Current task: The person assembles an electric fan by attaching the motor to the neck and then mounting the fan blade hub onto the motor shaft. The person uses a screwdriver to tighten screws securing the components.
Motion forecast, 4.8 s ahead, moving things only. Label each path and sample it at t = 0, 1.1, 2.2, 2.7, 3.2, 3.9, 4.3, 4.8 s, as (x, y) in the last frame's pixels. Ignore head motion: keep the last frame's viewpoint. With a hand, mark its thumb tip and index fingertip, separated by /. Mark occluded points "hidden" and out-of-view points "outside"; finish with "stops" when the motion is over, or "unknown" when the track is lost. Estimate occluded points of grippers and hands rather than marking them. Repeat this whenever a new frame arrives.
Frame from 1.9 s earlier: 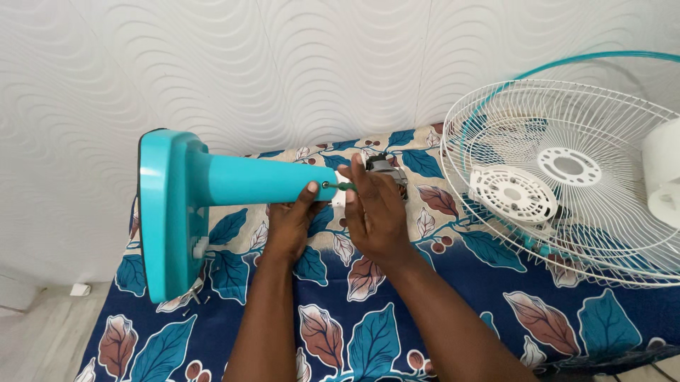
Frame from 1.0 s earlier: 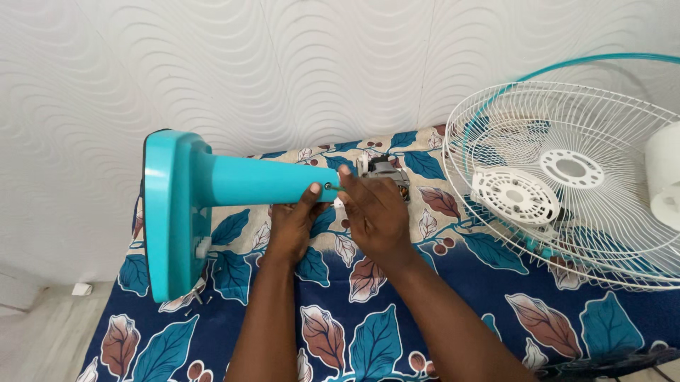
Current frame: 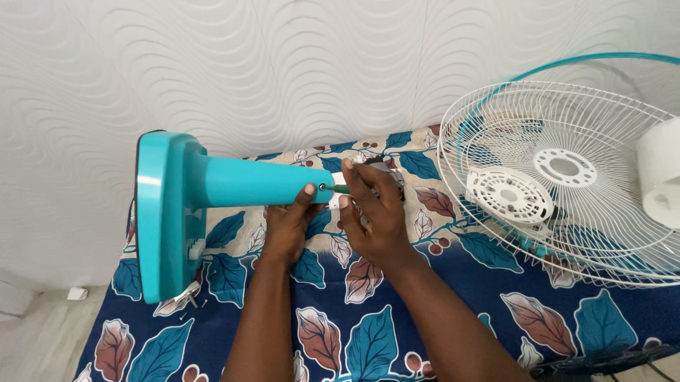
green-handled screwdriver: (341, 189) (342, 190) (341, 190) (344, 192) (353, 196) (349, 200) stops
right hand: (344, 198)/(347, 164) (336, 193)/(341, 163) (338, 196)/(340, 166) (344, 198)/(347, 164) (338, 197)/(358, 192) (330, 202)/(341, 190) (332, 202)/(338, 188) (326, 199)/(348, 197)

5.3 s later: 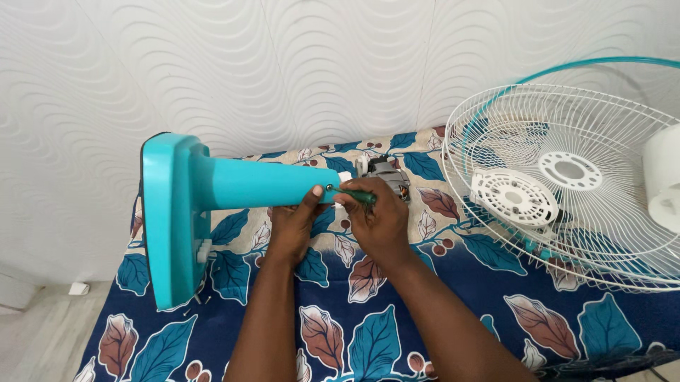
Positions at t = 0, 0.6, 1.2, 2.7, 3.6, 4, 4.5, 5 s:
teal fan base with neck: (209, 190) (211, 190) (213, 190) (216, 177) (188, 178) (173, 188) stops
metal fan motor: (388, 177) (388, 177) (388, 177) (376, 189) (357, 196) (352, 192) (354, 194) (359, 189)
green-handled screwdriver: (356, 195) (355, 199) (352, 200) (422, 173) (402, 177) (398, 175) (405, 177) (410, 176)
left hand: (319, 186)/(319, 183) (318, 187)/(318, 183) (318, 188)/(319, 183) (315, 181)/(318, 184) (291, 178)/(290, 180) (280, 174)/(282, 180) (272, 183)/(268, 170) (287, 175)/(259, 179)
right hand: (338, 198)/(349, 188) (339, 201)/(350, 188) (332, 198)/(346, 191) (387, 172)/(410, 179) (371, 171)/(390, 176) (365, 180)/(384, 176) (369, 175)/(393, 181) (380, 171)/(396, 178)

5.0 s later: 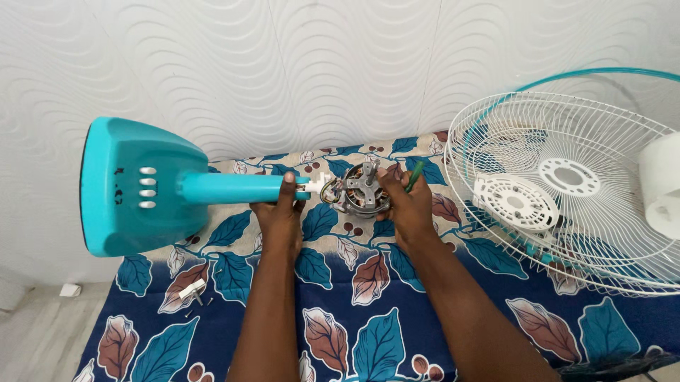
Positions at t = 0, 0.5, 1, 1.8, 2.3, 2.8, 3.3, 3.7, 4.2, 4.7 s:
left hand: (292, 175)/(262, 179) (291, 179)/(279, 176) (291, 180)/(279, 166) (291, 176)/(292, 174) (294, 178)/(296, 176) (289, 179)/(294, 176) (286, 179)/(297, 176) (315, 186)/(324, 176) (309, 184)/(327, 180) (308, 181)/(323, 178)

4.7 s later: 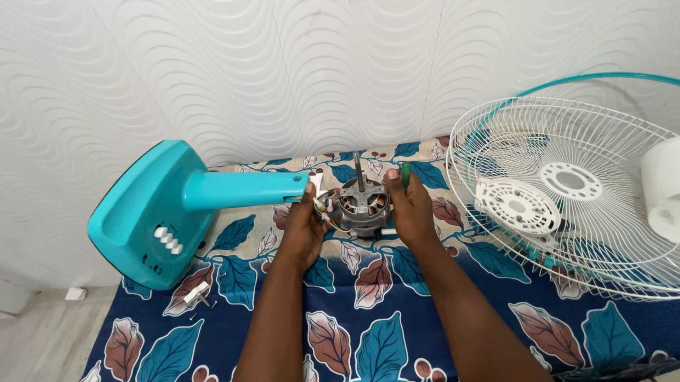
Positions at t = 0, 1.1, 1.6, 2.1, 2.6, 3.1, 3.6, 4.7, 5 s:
teal fan base with neck: (182, 198) (181, 199) (182, 198) (182, 198) (182, 197) (185, 193) (178, 194) (192, 173) (189, 172)
metal fan motor: (361, 205) (361, 205) (361, 205) (362, 205) (361, 205) (361, 209) (360, 213) (346, 220) (346, 220)
green-handled screwdriver: (405, 180) (411, 188) (408, 188) (403, 189) (404, 186) (409, 184) (401, 189) (427, 186) (410, 188)
right hand: (389, 170)/(388, 186) (391, 189)/(407, 199) (390, 188)/(394, 205) (390, 186)/(393, 206) (391, 182)/(393, 202) (395, 178)/(389, 191) (385, 180)/(382, 197) (412, 177)/(407, 183) (393, 183)/(390, 189)

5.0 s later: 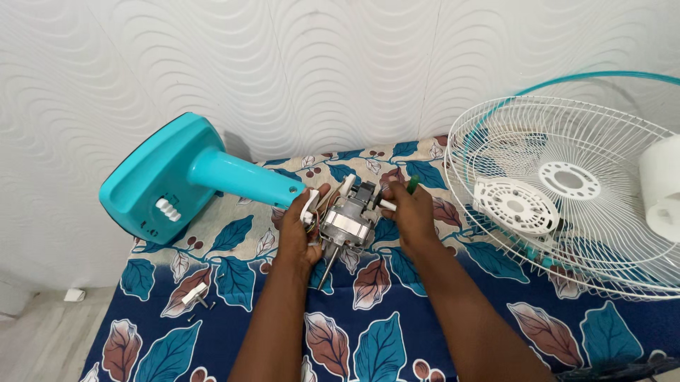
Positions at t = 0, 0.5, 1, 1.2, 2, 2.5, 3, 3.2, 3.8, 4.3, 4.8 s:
green-handled screwdriver: (411, 188) (406, 194) (408, 191) (403, 191) (404, 193) (405, 188) (401, 195) (401, 195) (395, 197) (391, 194) (386, 193)
left hand: (307, 190)/(326, 189) (302, 190)/(313, 190) (305, 189)/(328, 188) (307, 188)/(328, 187) (306, 189)/(319, 188) (310, 192)/(316, 193) (312, 192)/(329, 191) (313, 193)/(331, 191) (313, 193)/(310, 194) (297, 204)/(303, 219) (374, 221)/(343, 183)
right hand: (394, 182)/(391, 189) (393, 187)/(386, 196) (380, 201)/(382, 202) (374, 202)/(380, 201) (377, 198)/(370, 192) (381, 184)/(378, 205) (370, 200)/(368, 196) (372, 198)/(368, 195) (369, 197)/(366, 197) (370, 193)/(375, 205) (373, 189)/(372, 210)

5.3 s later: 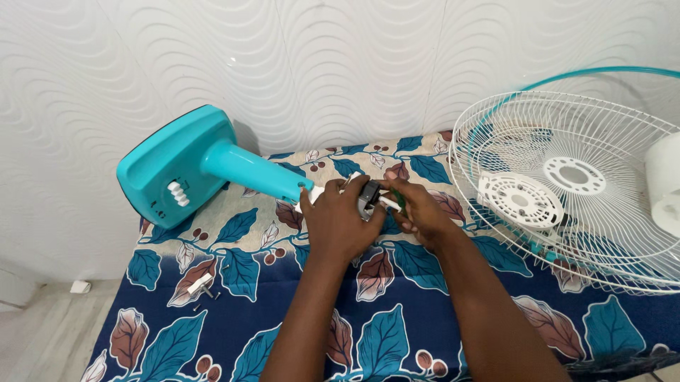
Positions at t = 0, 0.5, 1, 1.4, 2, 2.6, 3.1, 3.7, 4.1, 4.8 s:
green-handled screwdriver: (398, 196) (401, 188) (400, 190) (410, 189) (400, 202) (417, 180) (412, 184) (407, 185) (407, 184) (423, 173)
left hand: (382, 207)/(364, 177) (373, 199)/(360, 177) (375, 204)/(359, 180) (372, 197)/(360, 178) stops
right hand: (392, 173)/(373, 191) (389, 181)/(378, 195) (375, 200)/(372, 191) (395, 198)/(400, 199) (387, 220)/(397, 212) (390, 191)/(387, 184) (380, 195)/(384, 188) (376, 194)/(380, 188) (378, 194)/(381, 189) (417, 168)/(408, 169)

